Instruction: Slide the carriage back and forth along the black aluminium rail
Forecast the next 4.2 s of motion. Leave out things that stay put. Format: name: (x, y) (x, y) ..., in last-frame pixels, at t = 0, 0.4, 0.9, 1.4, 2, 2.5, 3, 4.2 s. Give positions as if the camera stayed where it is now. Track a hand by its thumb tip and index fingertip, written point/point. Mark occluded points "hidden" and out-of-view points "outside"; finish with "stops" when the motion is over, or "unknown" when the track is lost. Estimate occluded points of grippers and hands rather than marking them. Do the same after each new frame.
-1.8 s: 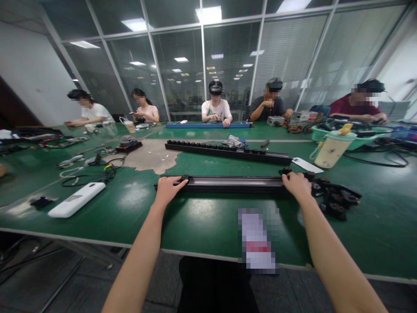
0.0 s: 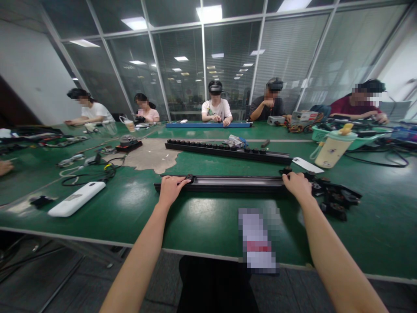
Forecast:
left hand: (189, 179)/(188, 180) (187, 179)/(189, 180) (186, 180)/(188, 179) (186, 180)/(187, 179) (188, 180)/(190, 180) (191, 180)/(192, 181) (189, 182)/(192, 180) (199, 181)/(195, 181)

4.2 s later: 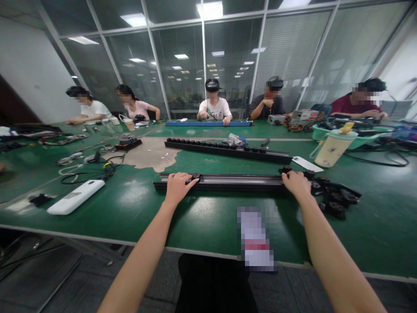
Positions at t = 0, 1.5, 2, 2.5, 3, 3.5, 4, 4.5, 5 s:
small black rail carriage: (196, 177) (199, 177) (201, 177) (202, 177) (204, 177) stops
left hand: (198, 180)/(194, 179) (201, 179)/(197, 180) (202, 179)/(198, 180) (203, 180)/(199, 180) (202, 180)/(202, 180) (203, 181)/(203, 180) (204, 183)/(204, 179) stops
right hand: (284, 173)/(287, 176) (284, 173)/(287, 176) (284, 173)/(287, 176) (284, 173)/(287, 176) (284, 173)/(287, 176) (284, 173)/(288, 176) (284, 173)/(287, 175) (278, 172)/(279, 173) (270, 172)/(267, 176)

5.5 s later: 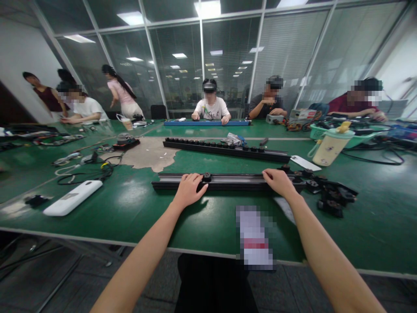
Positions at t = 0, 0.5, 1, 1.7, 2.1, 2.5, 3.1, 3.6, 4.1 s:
small black rail carriage: (207, 177) (208, 178) (211, 177) (211, 177) (211, 177) (213, 176) stops
right hand: (264, 173)/(262, 178) (261, 175)/(259, 178) (254, 175)/(252, 178) (231, 177)/(230, 179) (218, 179)/(216, 173) (213, 180)/(212, 175) (215, 179)/(213, 177) stops

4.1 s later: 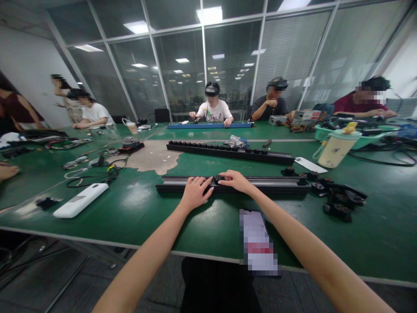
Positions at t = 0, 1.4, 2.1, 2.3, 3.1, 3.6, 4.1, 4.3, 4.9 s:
small black rail carriage: (218, 179) (222, 178) (224, 179) (225, 179) (225, 179) (226, 179) (228, 178) stops
right hand: (218, 182)/(218, 180) (220, 183)/(223, 182) (221, 183)/(223, 182) (221, 183)/(222, 180) (223, 182)/(223, 178) (224, 182)/(224, 179) (225, 182)/(226, 180) stops

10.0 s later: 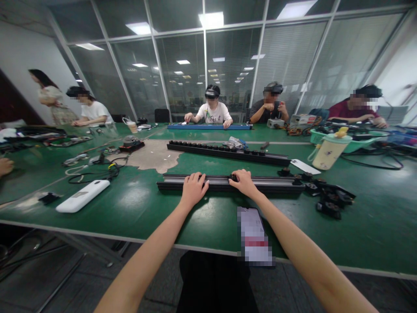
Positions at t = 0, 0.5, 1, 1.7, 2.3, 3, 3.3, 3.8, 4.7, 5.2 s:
left hand: (208, 182)/(207, 176) (208, 182)/(207, 176) (212, 187)/(214, 175) (218, 196)/(217, 175) (218, 198)/(216, 178) (217, 196)/(215, 181) (217, 196)/(215, 181) (217, 196)/(215, 182) (212, 187)/(209, 184) (212, 187)/(207, 185)

